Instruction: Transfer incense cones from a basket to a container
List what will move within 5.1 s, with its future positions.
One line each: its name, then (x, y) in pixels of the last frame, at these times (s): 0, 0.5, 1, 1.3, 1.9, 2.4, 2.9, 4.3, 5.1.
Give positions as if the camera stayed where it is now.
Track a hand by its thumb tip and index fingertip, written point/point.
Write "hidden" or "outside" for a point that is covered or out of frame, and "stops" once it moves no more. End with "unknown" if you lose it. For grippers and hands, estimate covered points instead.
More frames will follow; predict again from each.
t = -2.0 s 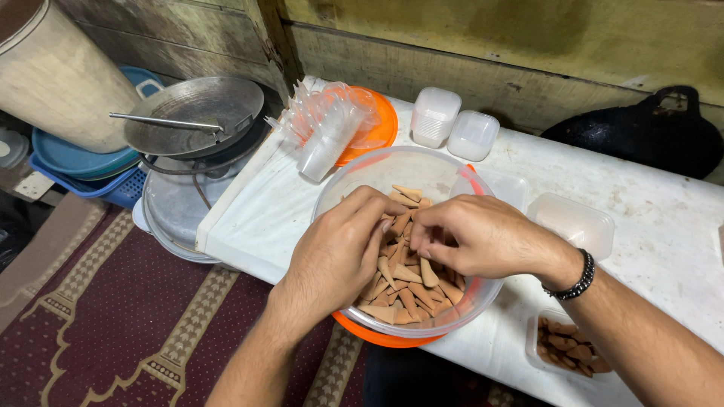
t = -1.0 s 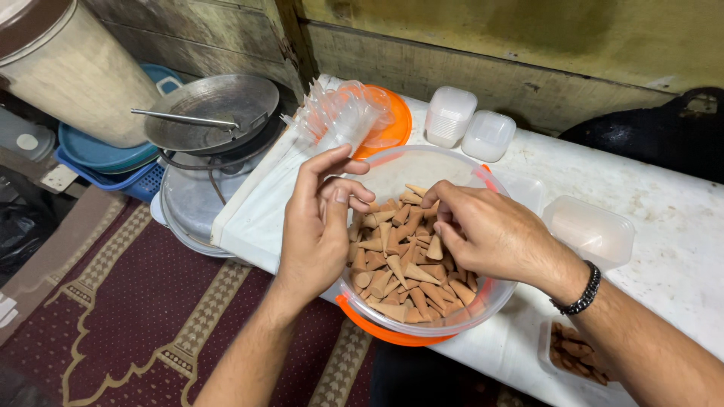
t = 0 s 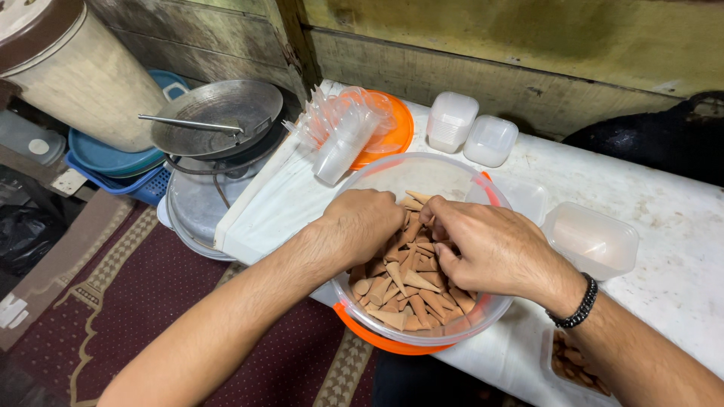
small clear plastic container of incense cones: (575, 364) (575, 364) (575, 364) (575, 364) (575, 364) (575, 364) (603, 368) (590, 361) (590, 362)
light tan incense cone: hidden hidden hidden hidden (572, 350) (677, 385) (660, 380) (621, 374) (621, 373)
left hand: (372, 232)/(384, 225) (368, 227)/(383, 221) (371, 223)/(383, 223) (370, 227)/(379, 222) (548, 312)/(553, 313) (615, 349)/(643, 340) (609, 392)/(617, 372) outside/(613, 384) outside/(617, 384)
right hand: (446, 251)/(438, 231) (448, 251)/(437, 232) (445, 252)/(435, 231) (444, 249)/(437, 231) (568, 314)/(558, 294) (684, 400)/(688, 384) (666, 394)/(663, 379) (627, 391)/(628, 389) (630, 393)/(628, 391)

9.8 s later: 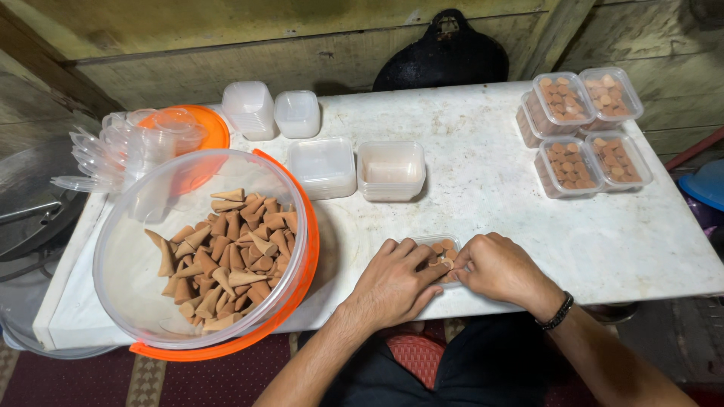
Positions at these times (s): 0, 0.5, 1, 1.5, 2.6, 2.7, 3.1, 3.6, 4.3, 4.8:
left hand: (443, 287)/(444, 271) (443, 286)/(445, 270) (444, 287)/(443, 271) (444, 270)/(442, 264) (441, 264)/(436, 257) (440, 264)/(436, 257) (442, 266)/(437, 260) (439, 267)/(434, 259) (438, 264)/(434, 259) (446, 266)/(444, 264)

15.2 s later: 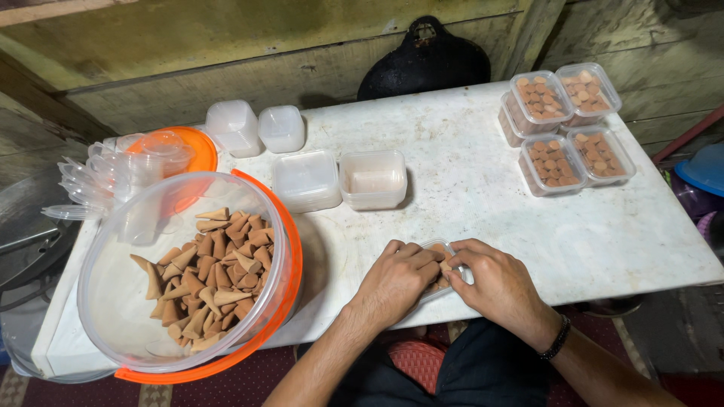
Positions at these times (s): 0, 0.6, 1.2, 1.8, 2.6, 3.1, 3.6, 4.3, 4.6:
orange-brown incense cone: hidden hidden hidden hidden hidden (207, 276) (460, 262) (447, 275) (443, 273)
right hand: (454, 273)/(452, 268) (453, 272)/(450, 266) (457, 258)/(458, 242) (260, 270)/(255, 258) (228, 262)/(231, 257) (223, 271)/(222, 266) (460, 247)/(450, 243) (455, 279)/(446, 272) (449, 277)/(448, 273)

